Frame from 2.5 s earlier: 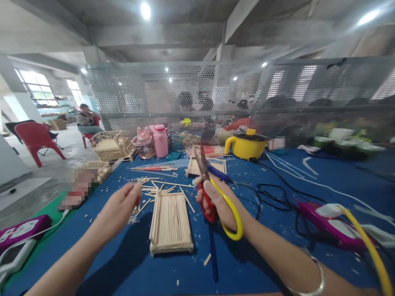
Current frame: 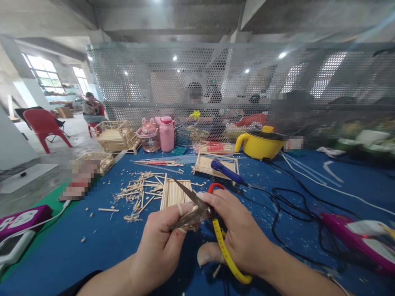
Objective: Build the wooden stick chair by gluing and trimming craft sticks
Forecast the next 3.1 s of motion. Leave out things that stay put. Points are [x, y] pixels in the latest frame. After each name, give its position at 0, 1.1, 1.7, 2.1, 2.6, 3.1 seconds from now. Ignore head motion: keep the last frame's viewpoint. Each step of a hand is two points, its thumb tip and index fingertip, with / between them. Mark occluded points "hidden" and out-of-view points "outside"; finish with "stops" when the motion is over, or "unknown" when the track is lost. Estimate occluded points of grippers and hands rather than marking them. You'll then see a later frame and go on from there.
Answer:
scissors with yellow and red handles: [211, 214] [212, 213] [213, 213] [211, 212] [214, 206] [212, 216]
short wooden craft stick: [190, 215] [189, 216] [185, 206] [185, 213] [191, 206] [188, 216]
left hand: [187, 218]/[204, 212] [186, 218]/[198, 215] [185, 201]/[189, 209] [191, 210]/[198, 210] [192, 206]/[197, 219] [191, 215]/[202, 225]
right hand: [198, 266]/[198, 200] [196, 258]/[200, 200] [202, 236]/[199, 214] [196, 242]/[202, 202] [204, 225]/[204, 213] [204, 274]/[197, 207]

